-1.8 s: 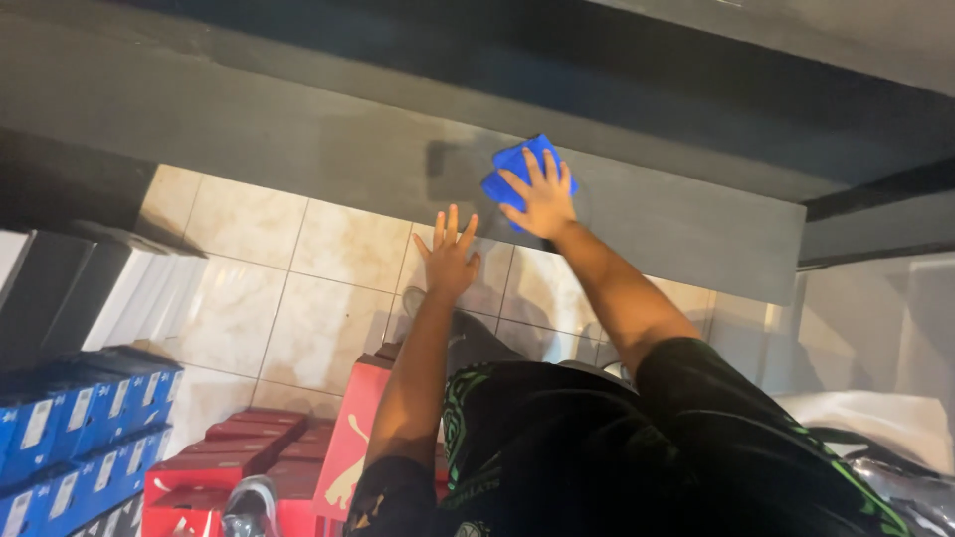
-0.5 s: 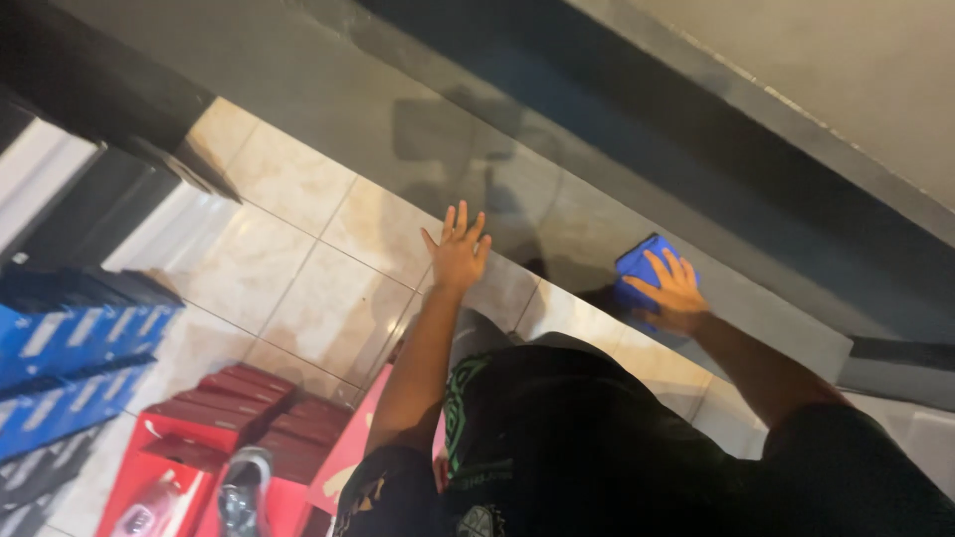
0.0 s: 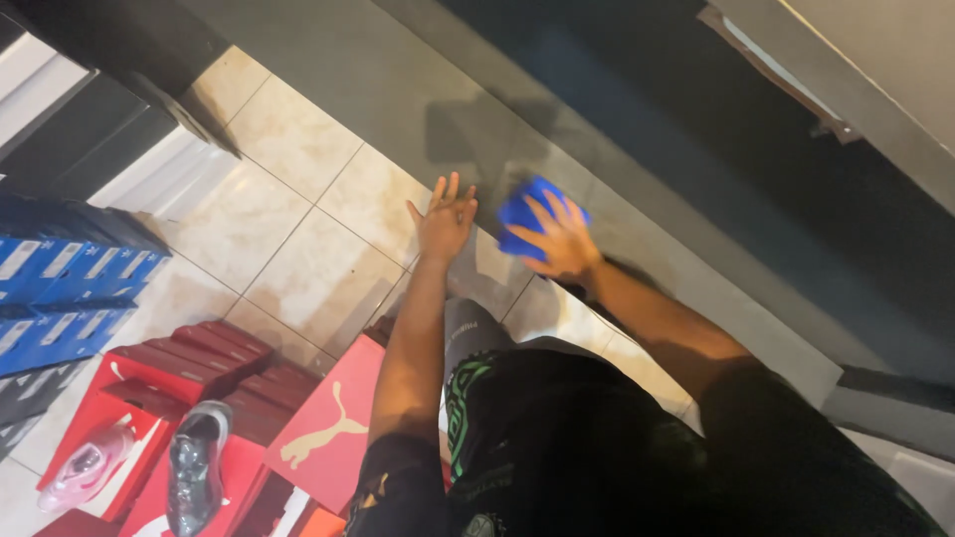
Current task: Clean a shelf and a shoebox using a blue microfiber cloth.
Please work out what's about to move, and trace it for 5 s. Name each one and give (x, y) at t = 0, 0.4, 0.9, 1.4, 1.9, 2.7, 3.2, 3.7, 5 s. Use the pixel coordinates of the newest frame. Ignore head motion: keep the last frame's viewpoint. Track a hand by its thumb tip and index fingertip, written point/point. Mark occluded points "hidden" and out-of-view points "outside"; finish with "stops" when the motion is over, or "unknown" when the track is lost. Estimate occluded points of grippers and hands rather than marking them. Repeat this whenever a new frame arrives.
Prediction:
blue microfiber cloth: (539, 219) (679, 283) (511, 128) (647, 246) (425, 150) (435, 98) (521, 198) (366, 68) (442, 154)
left hand: (473, 205)/(477, 190) (477, 214)/(481, 189) (490, 224)/(497, 200) (481, 228)/(498, 204) (408, 207)/(379, 181) (439, 219)/(421, 183) (463, 253)/(458, 216) (444, 252)/(447, 211) (314, 110)/(279, 79)
right hand: (525, 263)/(511, 231) (656, 315)/(653, 280) (498, 172)/(484, 139) (628, 285)/(612, 252) (414, 194)/(390, 163) (423, 137)/(408, 104) (509, 231)/(494, 201) (358, 114)/(339, 80) (437, 195)/(415, 165)

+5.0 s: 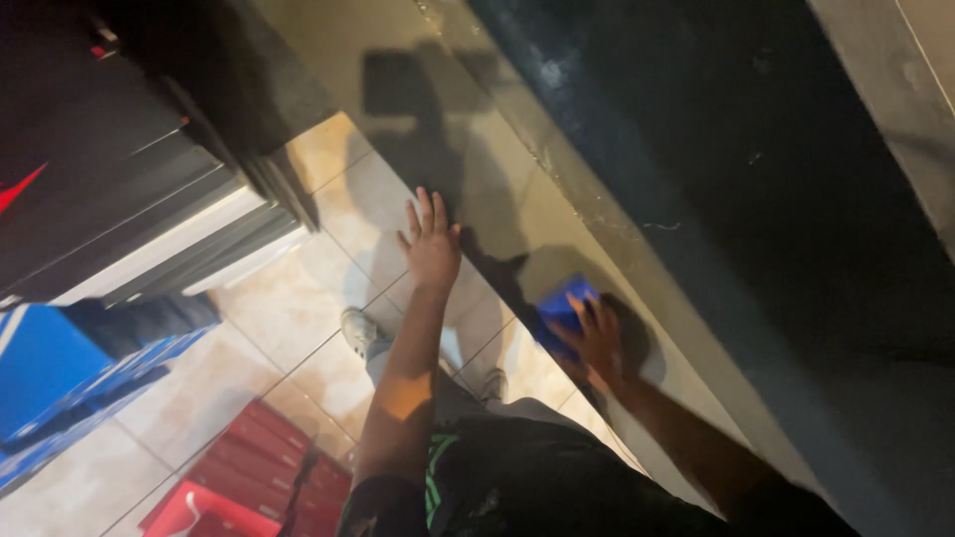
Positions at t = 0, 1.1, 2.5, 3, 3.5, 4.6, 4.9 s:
blue microfiber cloth: (570, 315) (610, 271) (333, 8) (339, 52) (435, 111) (451, 149) (516, 248)
left hand: (457, 228)/(437, 193) (459, 226)/(445, 189) (407, 198)/(401, 159) (379, 78)/(340, 36) (451, 141)/(460, 106) (461, 183)/(468, 149) (516, 273)/(530, 247)
right hand: (550, 348)/(543, 318) (581, 292)/(587, 262) (312, 59)/(299, 11) (410, 118)/(391, 75) (495, 284)/(520, 238) (531, 355)/(560, 330) (544, 361)/(574, 345)

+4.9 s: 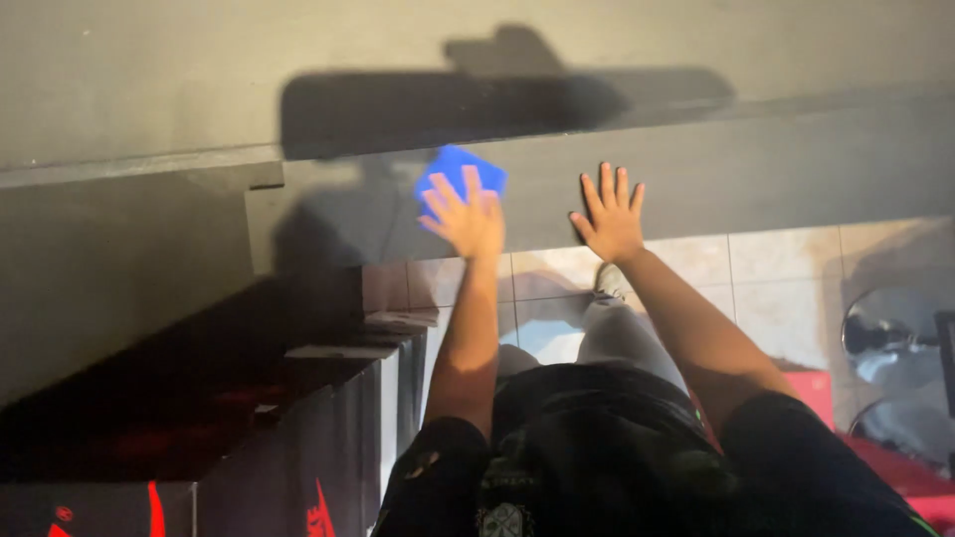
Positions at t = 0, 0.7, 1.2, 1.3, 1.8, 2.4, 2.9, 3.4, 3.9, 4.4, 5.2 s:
blue microfiber cloth: (460, 185) (591, 198) (527, 195) (564, 194) (560, 211) (710, 185) (619, 207) (728, 233) (701, 236) (779, 239) (692, 244)
left hand: (482, 196)/(465, 173) (590, 229)/(608, 200) (534, 229)/(550, 201) (567, 226)/(585, 200) (572, 238)/(579, 212) (705, 223)/(731, 200) (614, 252)/(646, 223) (705, 277)/(743, 258) (690, 277)/(710, 256) (753, 281)/(807, 247) (668, 285)/(721, 259)
right hand: (576, 219)/(584, 181) (622, 260)/(624, 231) (710, 273)/(715, 250) (701, 271)/(704, 249) (692, 266)/(701, 242) (707, 279)/(717, 260) (742, 308)/(752, 288) (754, 286)/(776, 257) (775, 307)/(794, 287) (763, 320)/(782, 300) (785, 345)/(826, 323)

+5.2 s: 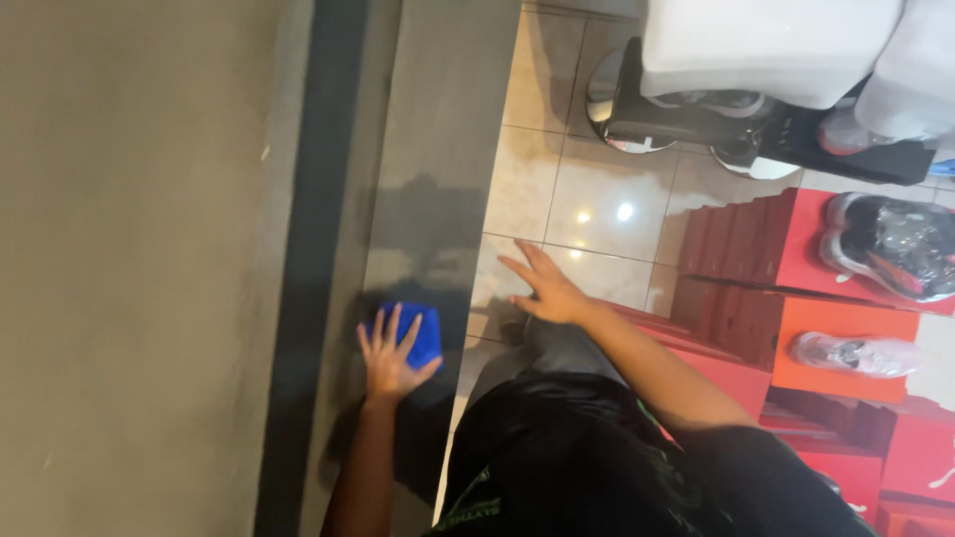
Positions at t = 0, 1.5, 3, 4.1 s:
blue microfiber cloth: (401, 337) (410, 131) outside outside
left hand: (437, 360)/(422, 316) (441, 158)/(432, 110) outside outside
right hand: (511, 298)/(501, 257) (538, 223)/(526, 205) outside outside

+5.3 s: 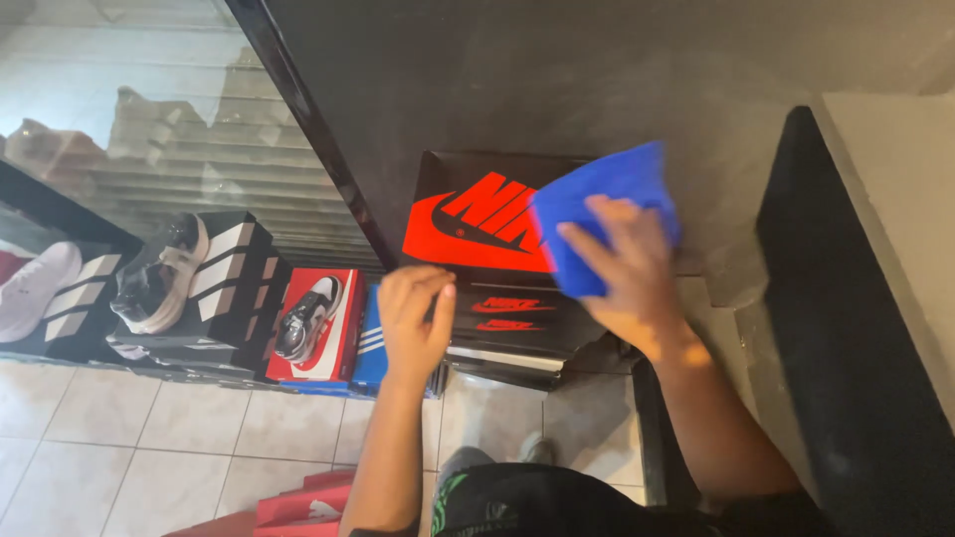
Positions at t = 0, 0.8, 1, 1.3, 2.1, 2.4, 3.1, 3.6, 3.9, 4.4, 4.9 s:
blue microfiber cloth: (604, 218) (562, 230) (586, 222) (586, 222) (586, 222) (586, 222) (592, 188) (585, 198) (488, 168) (583, 177) (495, 222)
left hand: (451, 288)/(456, 284) (428, 270)/(402, 211) (420, 276)/(397, 222) (424, 278)/(402, 224) (644, 311)/(650, 217) (668, 329)/(688, 266) (465, 260)/(477, 226) (455, 263)/(439, 207) (450, 265)/(433, 207) (444, 265)/(426, 206) (440, 263)/(424, 206)
right hand: (576, 287)/(570, 244) (572, 248)/(579, 199) (652, 209)/(661, 183) (645, 225)/(656, 194) (625, 253)/(594, 203) (620, 248)/(593, 211) (542, 220)/(542, 167) (550, 237)/(551, 182) (459, 211)/(461, 152) (548, 190)/(567, 144) (477, 262)/(463, 211)

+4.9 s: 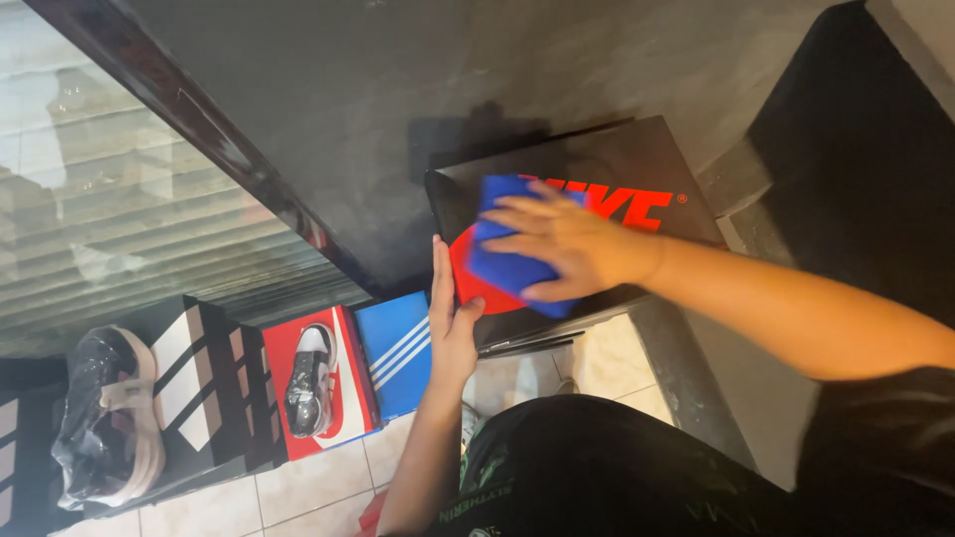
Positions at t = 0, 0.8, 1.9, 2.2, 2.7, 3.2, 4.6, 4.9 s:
blue microfiber cloth: (527, 245) (544, 184) (552, 272) (628, 143) (664, 161) (650, 204) (633, 211) (715, 220)
left hand: (476, 301)/(441, 245) (447, 279)/(435, 239) (450, 281)/(444, 245) (460, 281)/(440, 242) (462, 278)/(469, 232) (477, 263)/(468, 250) (468, 274)/(449, 243) (469, 275)/(448, 244)
right hand: (520, 293)/(487, 241) (535, 240)/(496, 191) (570, 325)/(508, 286) (609, 187)/(581, 137) (651, 213)/(614, 171) (645, 252)/(597, 214) (632, 251)/(591, 213) (726, 207)/(696, 176)

